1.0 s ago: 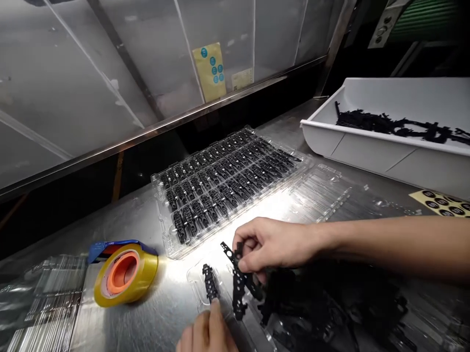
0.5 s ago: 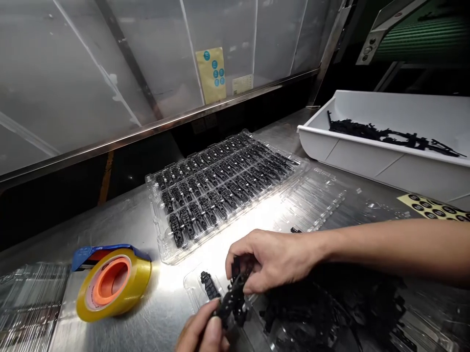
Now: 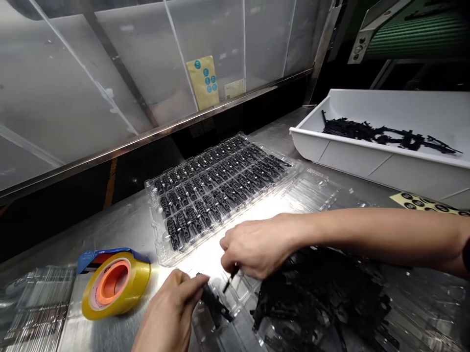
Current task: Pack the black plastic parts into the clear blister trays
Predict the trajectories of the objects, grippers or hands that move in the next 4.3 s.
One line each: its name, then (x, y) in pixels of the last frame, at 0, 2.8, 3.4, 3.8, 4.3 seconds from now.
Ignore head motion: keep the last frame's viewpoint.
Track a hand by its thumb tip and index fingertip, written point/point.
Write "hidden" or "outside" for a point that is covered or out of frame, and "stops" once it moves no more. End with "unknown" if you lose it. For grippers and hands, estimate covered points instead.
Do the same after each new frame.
black plastic part: (215, 304) (223, 268) stops
black plastic part: (231, 279) (227, 260) stops
black plastic part: hidden (264, 250) (261, 239) (264, 236) (265, 238)
black plastic part: hidden (259, 230) (263, 245) (264, 247) hidden
left hand: (203, 283)/(211, 278) (256, 263)/(241, 260) (252, 254)/(249, 259) (252, 250)/(252, 262) (241, 261)/(230, 256)
right hand: (246, 268)/(235, 275) (264, 230)/(261, 226) (262, 245)/(252, 236) (260, 243)/(251, 239) (254, 259)/(251, 252)

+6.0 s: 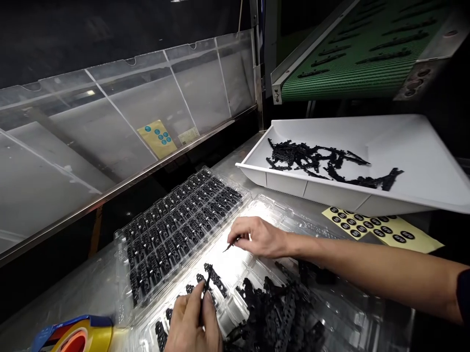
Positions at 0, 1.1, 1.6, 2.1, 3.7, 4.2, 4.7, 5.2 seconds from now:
black plastic part: (206, 291) (222, 267) (226, 264) stops
black plastic part: (231, 243) (232, 259) (232, 252) stops
black plastic part: hidden hidden (249, 294) hidden (230, 251) (241, 251) (247, 240) (247, 240)
black plastic part: hidden hidden (276, 287) (265, 233) stops
left hand: (206, 289)/(202, 276) (221, 270)/(217, 263) (250, 313)/(241, 291) unknown
right hand: (237, 242)/(228, 246) (229, 261)/(226, 252) (280, 296)/(275, 288) (269, 240)/(257, 234) (249, 230)/(244, 226) (249, 234)/(246, 235) (315, 275)/(313, 265) (317, 271)/(309, 267)

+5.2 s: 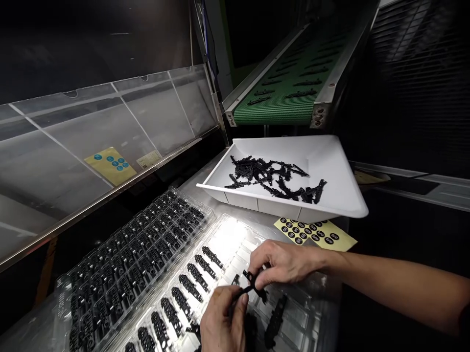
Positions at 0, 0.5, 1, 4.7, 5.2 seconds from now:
black plastic part: (239, 293) (208, 246) hidden (222, 250) (222, 250)
black plastic part: (256, 281) (223, 230) (225, 238) (227, 241) (227, 241)
left hand: (242, 291)/(240, 286) (210, 251)/(206, 244) unknown
right hand: (255, 291)/(253, 287) (226, 229)/(223, 233) (235, 239)/(230, 244) (262, 247)/(256, 247) (243, 288)/(251, 290)

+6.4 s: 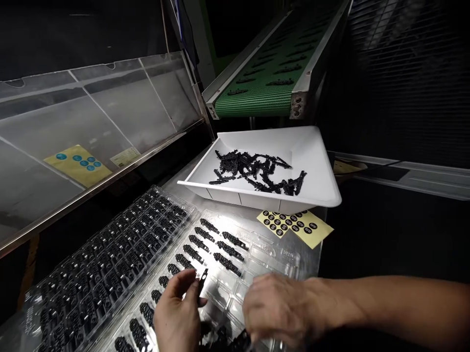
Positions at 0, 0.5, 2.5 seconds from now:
black plastic part: (201, 284) (216, 289) (220, 279)
black plastic part: hidden (283, 250) (256, 274)
left hand: (198, 277)/(191, 272) (217, 277)/(210, 282) (231, 308)/(216, 295)
right hand: (256, 330)/(257, 326) (285, 242)/(282, 257) (276, 282)/(267, 276)

